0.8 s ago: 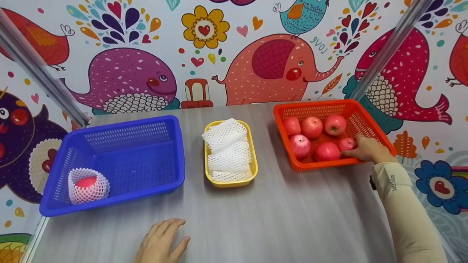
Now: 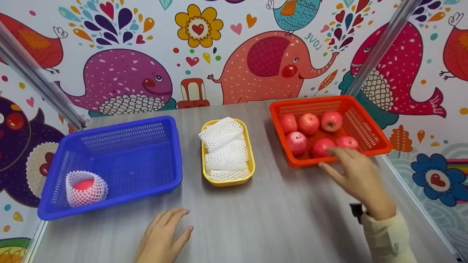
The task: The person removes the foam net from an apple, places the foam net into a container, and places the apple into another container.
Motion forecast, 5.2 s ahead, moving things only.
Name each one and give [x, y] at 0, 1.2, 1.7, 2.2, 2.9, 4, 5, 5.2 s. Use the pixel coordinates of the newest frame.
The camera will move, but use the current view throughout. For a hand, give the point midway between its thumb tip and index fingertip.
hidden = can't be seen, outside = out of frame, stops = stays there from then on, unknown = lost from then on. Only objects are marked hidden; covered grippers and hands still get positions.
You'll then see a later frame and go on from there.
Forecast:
red apple: [85, 188] hidden hidden hidden [184, 202] [240, 227] [264, 209] [271, 207]
white foam net: [86, 191] [86, 191] hidden hidden [187, 202] [240, 227] [249, 213] [240, 196]
left hand: [190, 223] [116, 169] unknown
right hand: [321, 162] [293, 200] [290, 204] [290, 204] [282, 205] [249, 225] [265, 211] [272, 210]

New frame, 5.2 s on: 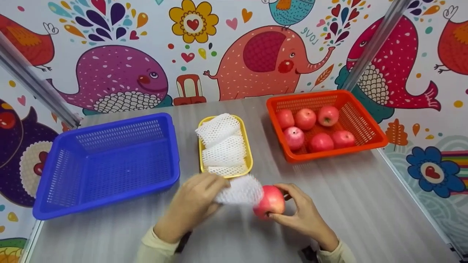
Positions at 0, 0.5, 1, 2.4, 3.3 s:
red apple: [269, 202] [269, 205] [270, 205] [269, 198] [311, 124]
white foam net: [238, 191] [223, 128] [227, 139] [212, 136] [212, 136]
left hand: [225, 191] [213, 135] [219, 148] [207, 211] [198, 224]
right hand: [270, 205] [271, 207] [272, 207] [274, 199] [312, 127]

